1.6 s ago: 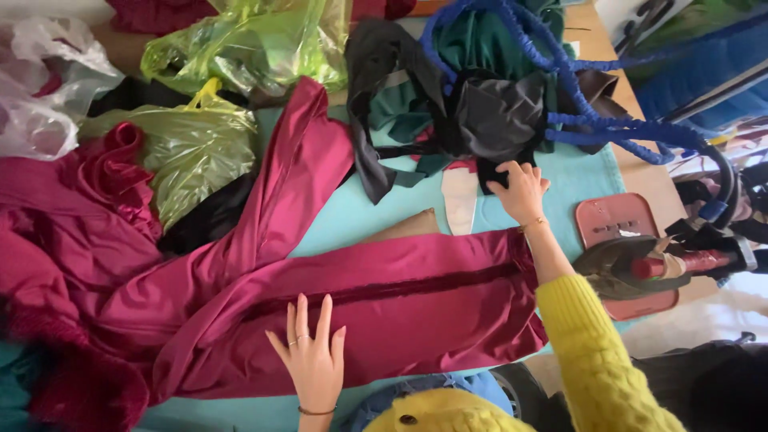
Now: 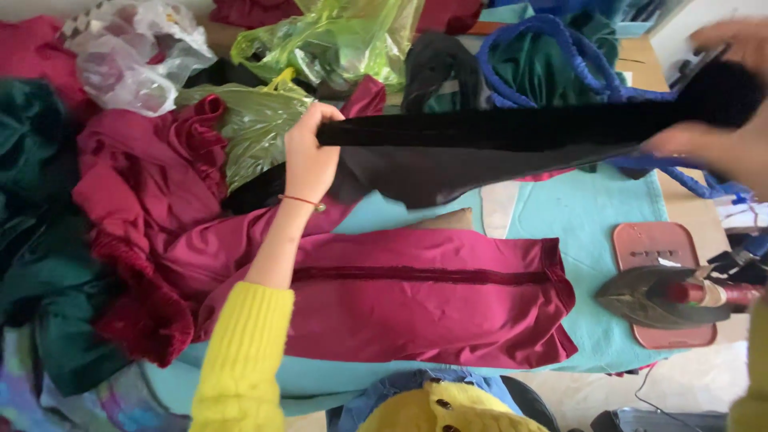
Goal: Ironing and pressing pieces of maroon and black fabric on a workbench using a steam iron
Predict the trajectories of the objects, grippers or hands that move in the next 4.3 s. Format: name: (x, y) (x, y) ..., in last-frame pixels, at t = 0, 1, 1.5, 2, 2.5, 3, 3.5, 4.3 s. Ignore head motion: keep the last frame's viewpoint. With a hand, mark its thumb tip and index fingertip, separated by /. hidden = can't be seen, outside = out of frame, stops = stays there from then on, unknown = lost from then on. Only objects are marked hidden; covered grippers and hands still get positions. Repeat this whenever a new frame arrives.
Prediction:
black pressing cloth: (504, 144) (441, 333) (427, 289) (426, 294) (407, 299) (406, 323) (399, 304) (413, 328)
steam iron with red handle: (672, 298) (672, 298) (672, 298) (675, 297) (552, 298) (385, 273) (503, 300) (386, 281)
left hand: (331, 139)/(341, 125) (322, 281)/(323, 272) (443, 303)/(434, 264) (360, 288)/(341, 258) (329, 287)/(326, 265) (299, 289)/(308, 263) (306, 285)/(308, 261) (264, 292)/(287, 260)
right hand: (650, 144)/(700, 39) (621, 309)/(601, 303) (451, 320)/(444, 283) (683, 306)/(691, 272) (578, 291)/(569, 290) (356, 280)/(369, 265) (495, 297)/(511, 284) (342, 287)/(359, 268)

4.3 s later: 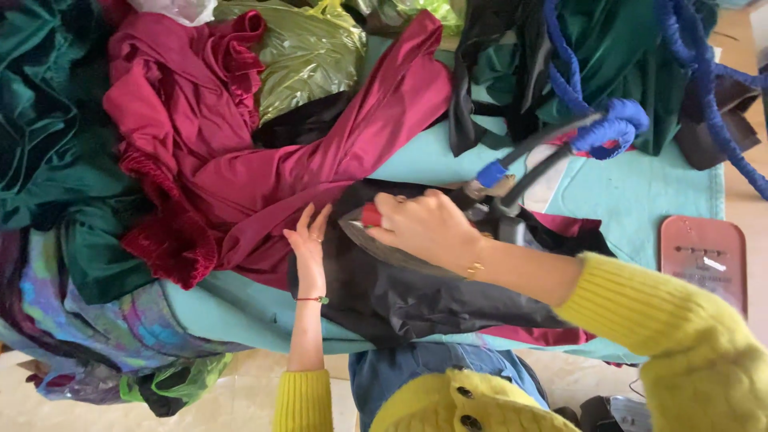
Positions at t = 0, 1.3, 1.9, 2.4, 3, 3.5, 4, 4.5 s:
maroon velvet trousers: (294, 192) (294, 192) (294, 192) (294, 192) (294, 192) (359, 235) (342, 236) (345, 227)
black pressing cloth: (432, 288) (415, 269) (445, 261) (440, 262) (528, 264) (534, 100) stops
steam iron with red handle: (420, 234) (506, 264) (706, 281) stops
left hand: (286, 230)/(311, 202) (299, 225)/(323, 202) (343, 223)/(343, 211) (332, 230)/(328, 233) (452, 310)/(454, 300) (331, 226)/(321, 206) (259, 235)/(255, 236) (256, 242)/(239, 235)
right hand: (369, 235)/(390, 218) (476, 268)/(500, 247) (729, 247)/(724, 242) (746, 231)/(747, 230) (565, 221)/(524, 209) (501, 158)/(499, 134) (392, 201)/(387, 171) (568, 236)/(561, 242)

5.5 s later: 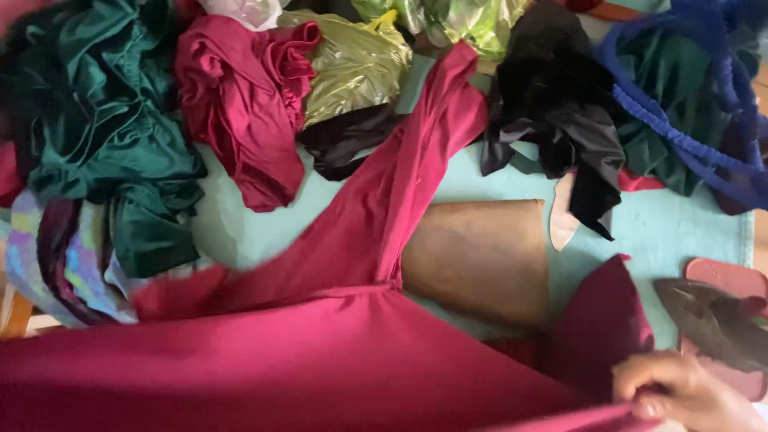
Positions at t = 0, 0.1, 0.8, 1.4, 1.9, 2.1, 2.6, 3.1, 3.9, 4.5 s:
maroon velvet trousers: (348, 342) (350, 336) (424, 275) (412, 292) (409, 309) (434, 301) (436, 283) (440, 278) (438, 277) (433, 274)
right hand: (636, 409)/(626, 411) (615, 369)/(610, 370) (578, 294)/(574, 298) (555, 312)/(560, 307) (632, 364)/(628, 352) (665, 349)/(658, 352) (666, 309)/(658, 309) (543, 291)/(554, 259) (575, 296)/(569, 265) (629, 289)/(621, 262)

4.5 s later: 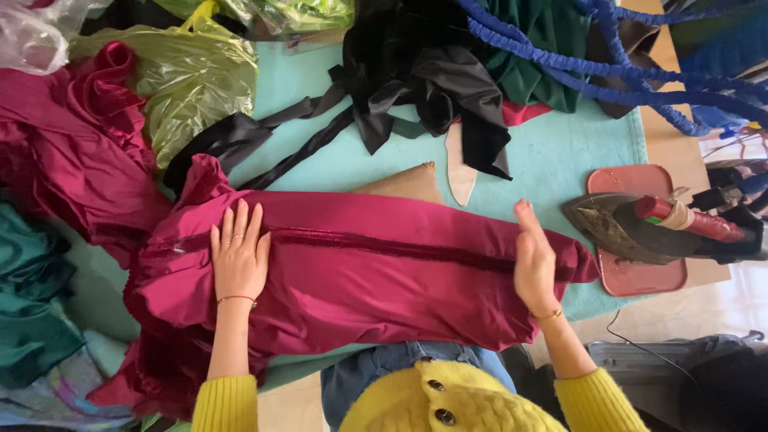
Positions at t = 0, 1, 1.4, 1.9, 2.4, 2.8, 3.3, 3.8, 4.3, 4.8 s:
maroon velvet trousers: (342, 276) (316, 276) (314, 285) (314, 275) (198, 298) stops
black pressing cloth: (450, 84) (450, 84) (450, 84) (450, 84) (450, 84) (437, 72) (445, 71) (446, 118) (409, 272) (411, 268)
left hand: (268, 236)/(259, 208) (377, 271)/(362, 244) (347, 263)/(318, 237) (294, 244)/(280, 232) (376, 232)/(362, 195) (375, 232)/(360, 195) (411, 132)/(379, 76) (274, 79)/(280, 38) (139, 306)/(156, 288) (261, 212)/(246, 199)
right hand: (526, 233)/(514, 207) (422, 131)/(422, 104) (351, 251)/(330, 223) (356, 270)/(332, 237) (435, 124)/(434, 93) (463, 60)/(466, 46) (461, 32)/(451, 33) (585, 96)/(596, 46) (654, 283)/(650, 270) (534, 220)/(543, 206)

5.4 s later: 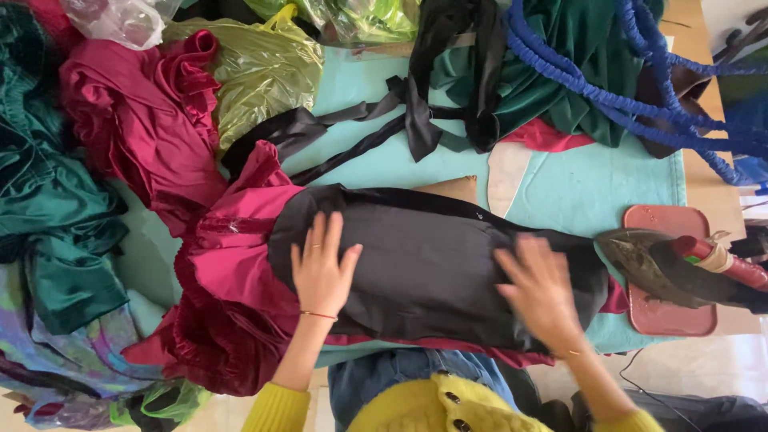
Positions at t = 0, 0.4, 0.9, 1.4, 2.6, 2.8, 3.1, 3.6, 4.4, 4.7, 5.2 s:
black pressing cloth: (432, 266) (433, 271) (414, 272) (403, 297) (412, 295) (415, 295) (408, 267) (400, 269) (425, 271) (435, 269) (435, 265)
steam iron with red handle: (684, 266) (678, 271) (597, 286) (378, 247) (390, 246) (416, 254) (500, 286) (474, 273) (628, 294) (681, 265) (665, 259)
left hand: (361, 248)/(339, 217) (424, 283)/(417, 244) (328, 245)/(321, 220) (286, 246)/(288, 216) (276, 235)/(293, 210) (276, 236)/(293, 211) (284, 237)/(296, 213) (295, 237)/(308, 215) (324, 239)/(321, 221) (318, 243)/(312, 230) (289, 232)/(284, 235)
right hand: (505, 285)/(506, 252) (691, 271)/(713, 244) (604, 265)/(621, 225) (349, 237)/(372, 223) (352, 238)/(373, 215) (386, 250)/(408, 230) (488, 287)/(511, 270) (455, 279)/(478, 259) (636, 274)/(663, 253) (682, 247)/(713, 245) (648, 224)/(667, 197)

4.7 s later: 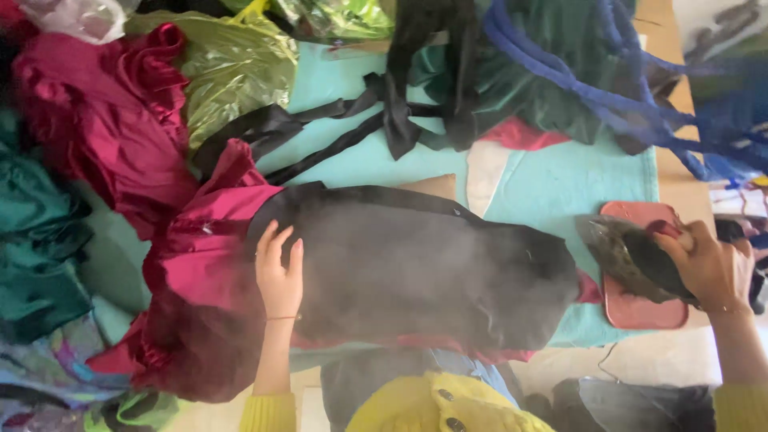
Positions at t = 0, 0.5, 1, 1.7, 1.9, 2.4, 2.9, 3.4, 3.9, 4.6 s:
maroon velvet trousers: (216, 264) (216, 264) (216, 264) (344, 276) (352, 277) (337, 273) (332, 273) (353, 274) (367, 286) (415, 278)
black pressing cloth: (414, 266) (414, 262) (484, 275) (498, 121) stops
steam iron with red handle: (654, 258) (638, 252) (637, 262) stops
left hand: (296, 242)/(289, 229) (264, 232)/(258, 235) (405, 322)/(407, 301) (351, 258)/(343, 234) (338, 229)/(330, 206) (294, 224)/(279, 204) (173, 221)/(175, 232) (300, 213)/(296, 184) (275, 215)/(263, 209) (321, 223)/(301, 219)
right hand: (656, 240)/(684, 238) (622, 219)/(640, 191) (522, 224)/(469, 202) (474, 224)/(469, 208) (489, 250)/(488, 233) (451, 232)/(456, 209) (457, 231)/(459, 214) (497, 268)/(505, 245) (620, 315)/(616, 307) (487, 284)/(487, 256)

